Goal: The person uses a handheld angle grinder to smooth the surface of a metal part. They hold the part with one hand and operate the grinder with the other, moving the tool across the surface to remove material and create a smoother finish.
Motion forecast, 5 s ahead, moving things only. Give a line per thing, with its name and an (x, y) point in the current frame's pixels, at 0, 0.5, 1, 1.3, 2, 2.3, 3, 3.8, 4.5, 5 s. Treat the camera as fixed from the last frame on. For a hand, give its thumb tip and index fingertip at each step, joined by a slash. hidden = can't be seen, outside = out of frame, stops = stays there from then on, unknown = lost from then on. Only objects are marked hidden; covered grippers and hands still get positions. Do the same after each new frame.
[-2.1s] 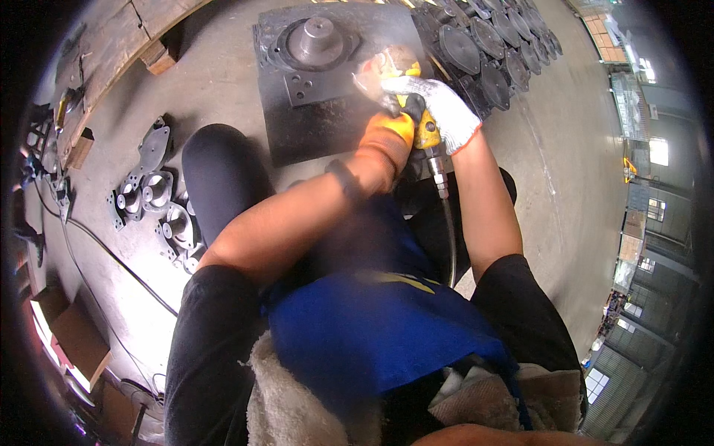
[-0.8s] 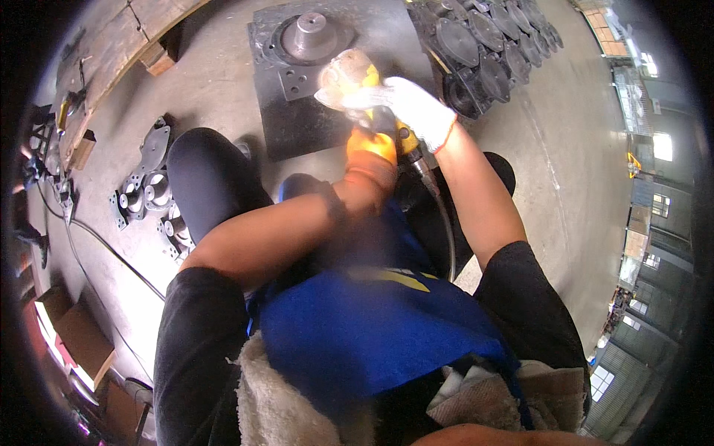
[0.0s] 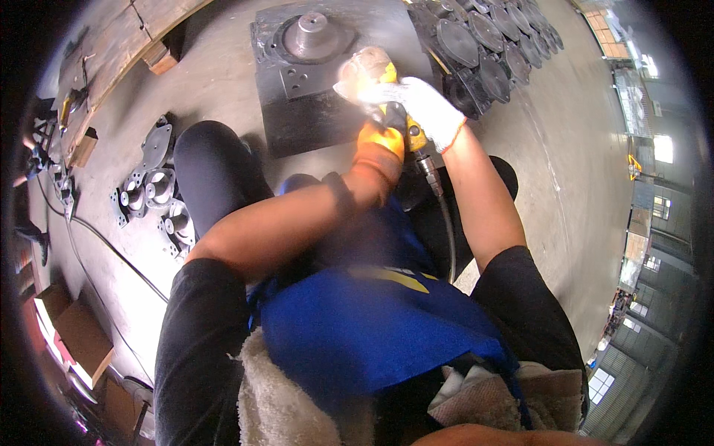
yellow pneumatic angle grinder: (390, 95) (413, 97) (420, 101) (403, 90) (406, 86) (402, 81) (357, 85) (385, 89) (360, 30) (357, 31)
left hand: (392, 137)/(393, 132) (412, 135)/(406, 131) (417, 154)/(418, 135) (402, 137)/(401, 132) (401, 125)/(399, 123) (398, 127)/(396, 119) (373, 130)/(368, 131) (389, 130)/(383, 123) (376, 67)/(365, 73) (379, 83)/(365, 78)
right hand: (378, 88)/(366, 91) (400, 91)/(389, 93) (409, 94)/(393, 97) (395, 76)/(375, 80) (392, 71)/(372, 74) (393, 71)/(376, 73) (346, 92)/(338, 94) (372, 84)/(362, 90) (340, 28)/(331, 30) (330, 23)/(322, 31)

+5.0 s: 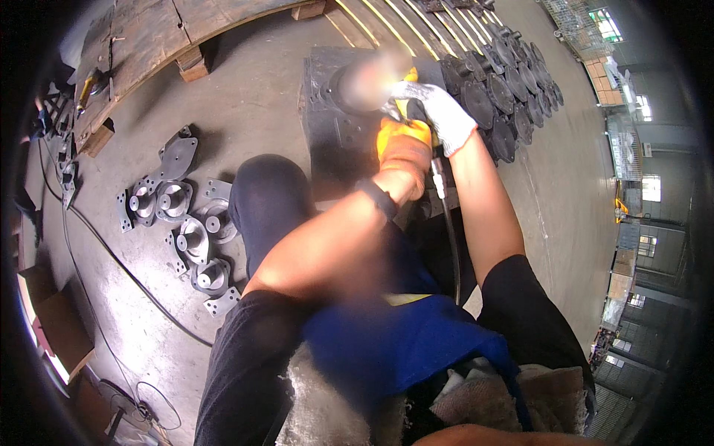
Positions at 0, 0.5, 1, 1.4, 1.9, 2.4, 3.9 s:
yellow pneumatic angle grinder: (411, 94) (423, 93) (415, 87) (415, 94) (431, 102) (407, 92) (517, 171)
dark metal flanged part with raised hub: (348, 91) (348, 91) (348, 91) (348, 91) (348, 91) (348, 91) (329, 90)
left hand: (416, 142)/(404, 134) (425, 132)/(418, 131) (423, 120)/(413, 124) (417, 130)/(405, 133) (431, 143)/(419, 138) (411, 134)/(411, 133) (362, 124)/(342, 111)
right hand: (396, 86)/(386, 90) (406, 83)/(395, 89) (402, 80)/(391, 81) (403, 85)/(389, 84) (420, 98)/(407, 97) (397, 91)/(384, 88) (524, 155)/(515, 144)

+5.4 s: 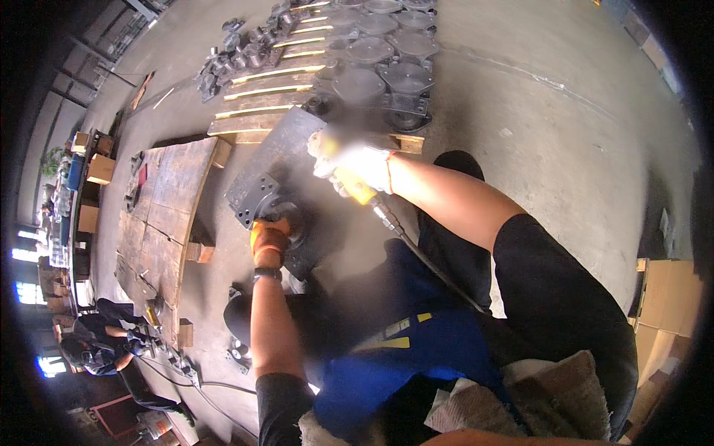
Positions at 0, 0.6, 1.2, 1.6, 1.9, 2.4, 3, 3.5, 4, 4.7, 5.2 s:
yellow pneumatic angle grinder: (341, 171) (344, 178) (354, 175) (335, 177) (315, 186) (309, 193) (307, 197) (347, 201) (338, 217) (333, 213) (335, 211)
left hand: (283, 218)/(269, 225) (352, 257)/(345, 249) (367, 231)/(364, 227) (355, 214)/(360, 209) (343, 203)/(340, 189) (349, 222)/(351, 217) (347, 217)/(349, 212) (385, 224)/(382, 207) (367, 246)/(370, 238) (368, 238)/(366, 222) (361, 231)/(366, 223)
right hand: (321, 169)/(328, 169) (328, 186)/(332, 187) (342, 178)/(345, 183) (323, 177)/(327, 184) (300, 195)/(305, 198) (292, 198)/(293, 213) (286, 223)/(292, 225) (323, 225)/(323, 227) (331, 238)/(330, 238) (322, 234)/(321, 234) (321, 228)/(320, 231)

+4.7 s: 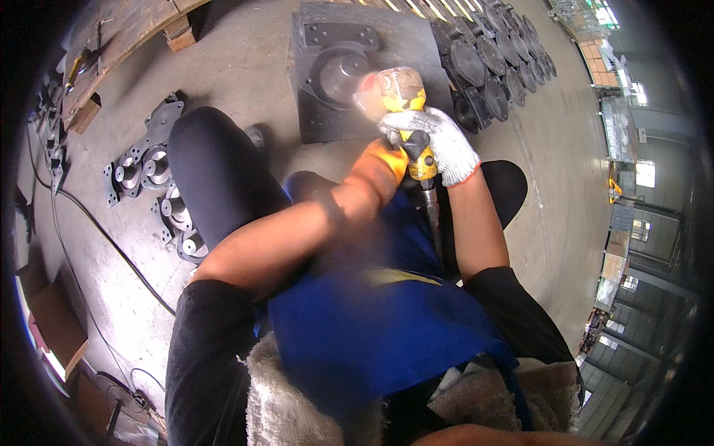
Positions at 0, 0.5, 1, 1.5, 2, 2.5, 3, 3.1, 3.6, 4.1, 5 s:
yellow pneumatic angle grinder: (409, 120) (402, 120) (401, 128) (390, 125) (407, 127) (388, 124) (390, 129) (389, 127) (420, 122) (397, 122) (443, 137)
left hand: (403, 166)/(412, 153) (393, 153)/(397, 151) (394, 181)/(398, 164) (387, 164)/(392, 159) (406, 172)/(412, 152) (396, 165)/(393, 154) (391, 175)/(389, 158) (393, 170)/(392, 155) (417, 159)/(412, 142) (389, 162)/(388, 153) (313, 85)/(303, 87)
right hand: (401, 129)/(388, 126) (397, 121)/(382, 121) (397, 137)/(381, 135) (387, 127)/(369, 130) (402, 127)/(385, 128) (385, 130)/(367, 130) (385, 133)/(369, 136) (385, 135)/(370, 134) (410, 124)/(397, 124) (390, 122)/(375, 123) (434, 131)/(423, 130)

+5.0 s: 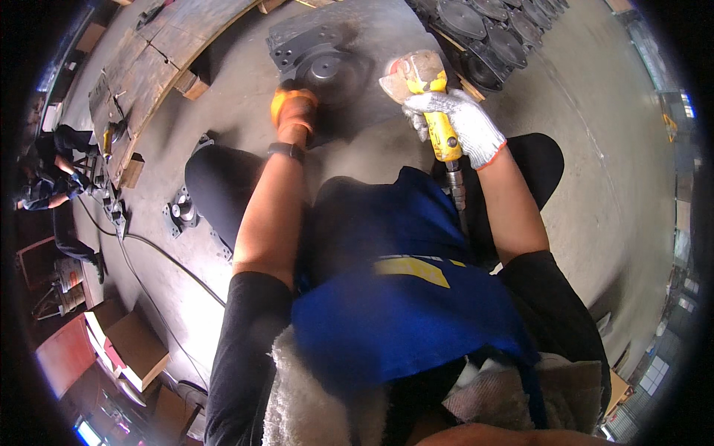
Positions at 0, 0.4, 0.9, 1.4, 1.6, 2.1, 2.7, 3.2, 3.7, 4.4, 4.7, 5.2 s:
yellow pneumatic angle grinder: (433, 105) (420, 102) (413, 88) (409, 95) (404, 98) (398, 98) (399, 111) (391, 110) (387, 104) (389, 101) (403, 105) (411, 95)
dark metal flanged part with raised hub: (319, 69) (336, 66) stops
left hand: (308, 95)/(303, 98) (377, 142)/(381, 124) (404, 119)/(399, 119) (396, 130)/(403, 131) (390, 138)/(392, 130) (383, 140)/(385, 136) (390, 146)/(394, 148) (386, 143)/(392, 142) (380, 141)/(383, 139) (390, 137)/(385, 136) (413, 132)/(399, 131) (416, 112)/(405, 124)
right hand: (417, 101)/(411, 104) (406, 97)/(402, 100) (400, 79)/(387, 83) (406, 89)/(389, 94) (390, 90)/(377, 95) (388, 91)/(375, 99) (388, 113)/(377, 118) (377, 111)/(370, 113) (377, 101)/(363, 107) (379, 98)/(366, 106) (391, 103)/(377, 111) (399, 100)/(390, 104)

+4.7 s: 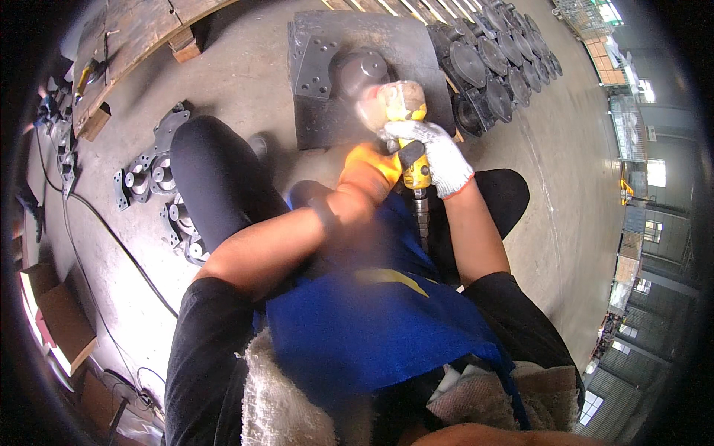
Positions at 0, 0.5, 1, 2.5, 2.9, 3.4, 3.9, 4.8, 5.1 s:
yellow pneumatic angle grinder: (408, 132) (420, 125) (418, 127) (406, 127) (398, 127) (396, 126) (402, 126) (424, 119) (420, 115)
left hand: (405, 158)/(388, 153) (421, 142)/(401, 149) (399, 153)/(398, 152) (393, 155)/(394, 156) (384, 157)/(384, 157) (382, 159)/(383, 158) (391, 157)/(388, 157) (423, 145)/(408, 140) (399, 142)/(398, 150)
right hand: (408, 128)/(390, 131) (413, 127)/(400, 127) (409, 129)/(397, 127) (400, 121)/(387, 122) (392, 121)/(379, 124) (388, 123)/(377, 125) (398, 122)/(385, 124) (416, 108)/(406, 108) (412, 103)/(398, 102)

